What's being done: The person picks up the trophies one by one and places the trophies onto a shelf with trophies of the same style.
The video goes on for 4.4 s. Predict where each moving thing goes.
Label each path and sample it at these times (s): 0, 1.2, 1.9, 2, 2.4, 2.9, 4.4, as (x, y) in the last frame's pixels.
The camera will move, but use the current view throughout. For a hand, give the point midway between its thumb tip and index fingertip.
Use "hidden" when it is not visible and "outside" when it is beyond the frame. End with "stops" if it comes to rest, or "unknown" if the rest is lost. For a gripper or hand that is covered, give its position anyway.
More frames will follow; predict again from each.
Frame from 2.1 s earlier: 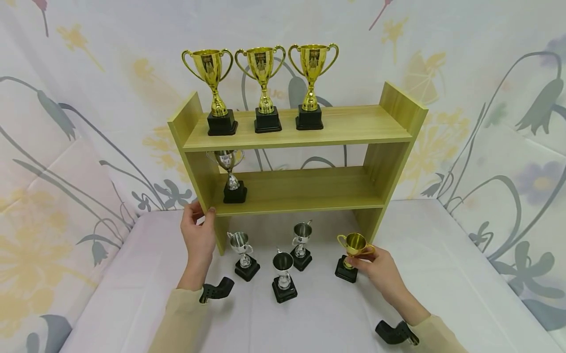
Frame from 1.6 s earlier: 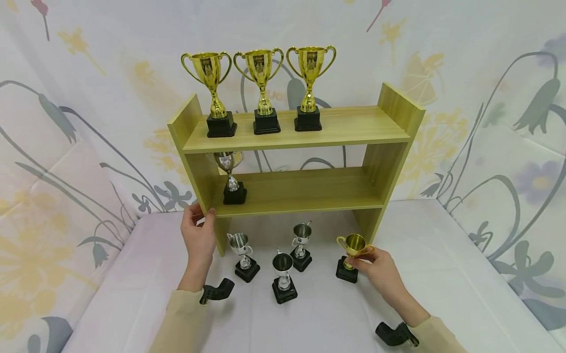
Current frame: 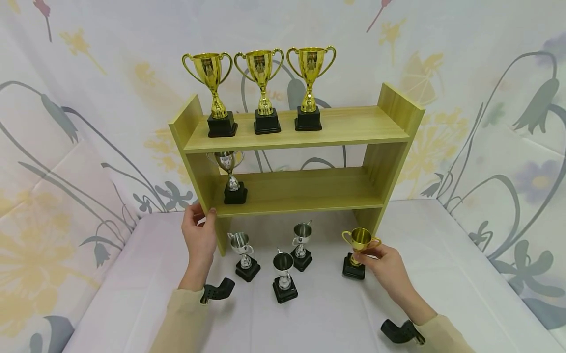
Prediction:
gold trophy with black base: (357, 253) (365, 242) (369, 238) (370, 237) (372, 233) (376, 229) (379, 222)
right hand: (357, 252) (364, 240) (367, 237) (368, 236) (371, 232) (374, 229) (377, 221)

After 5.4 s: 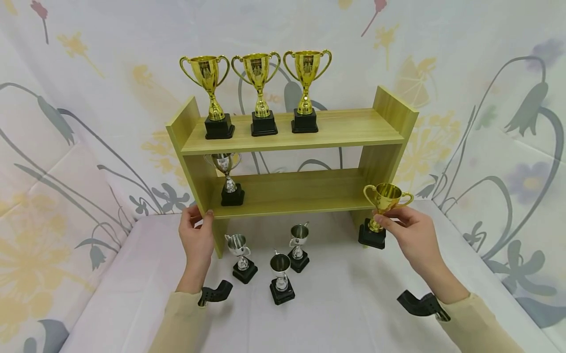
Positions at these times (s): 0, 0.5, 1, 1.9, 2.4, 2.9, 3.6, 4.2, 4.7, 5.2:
gold trophy with black base: (379, 215) (382, 211) (385, 209) (390, 202) (391, 199) (392, 196) (392, 192) (399, 188) (402, 183) (404, 177)
right hand: (377, 214) (380, 211) (383, 209) (387, 203) (389, 201) (389, 198) (390, 194) (397, 190) (399, 186) (401, 178)

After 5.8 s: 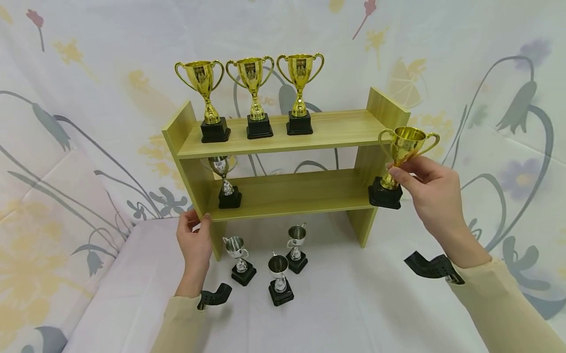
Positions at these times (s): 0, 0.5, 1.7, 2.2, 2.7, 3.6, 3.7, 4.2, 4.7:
gold trophy with black base: (395, 167) (395, 155) (392, 132) (398, 114) (392, 108) (386, 108) (384, 106) (380, 104) (376, 102)
right hand: (392, 166) (391, 153) (389, 129) (394, 113) (388, 106) (381, 107) (380, 106) (377, 101) (373, 99)

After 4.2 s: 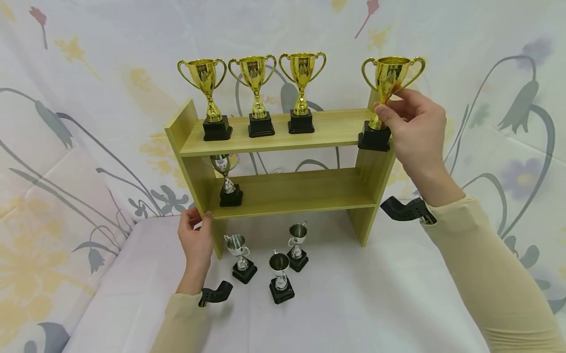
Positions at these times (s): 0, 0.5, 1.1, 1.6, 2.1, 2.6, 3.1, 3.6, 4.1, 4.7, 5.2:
gold trophy with black base: (382, 103) (378, 101) (368, 99) (364, 96) (361, 95) (354, 92) (354, 91) (350, 90) stops
right hand: (379, 100) (375, 98) (365, 98) (362, 97) (369, 80) (362, 79) (357, 82) (354, 83) (356, 85) (361, 94) (369, 102)

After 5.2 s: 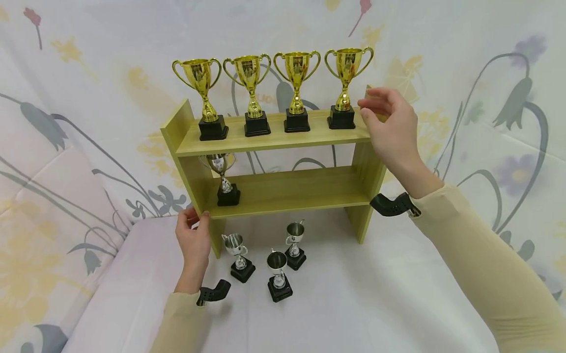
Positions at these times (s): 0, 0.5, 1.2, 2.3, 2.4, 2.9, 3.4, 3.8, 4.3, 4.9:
right hand: (364, 101) (368, 117) (358, 165) (332, 214) (330, 217) (329, 224) (329, 227) (329, 229) (318, 248) (300, 264)

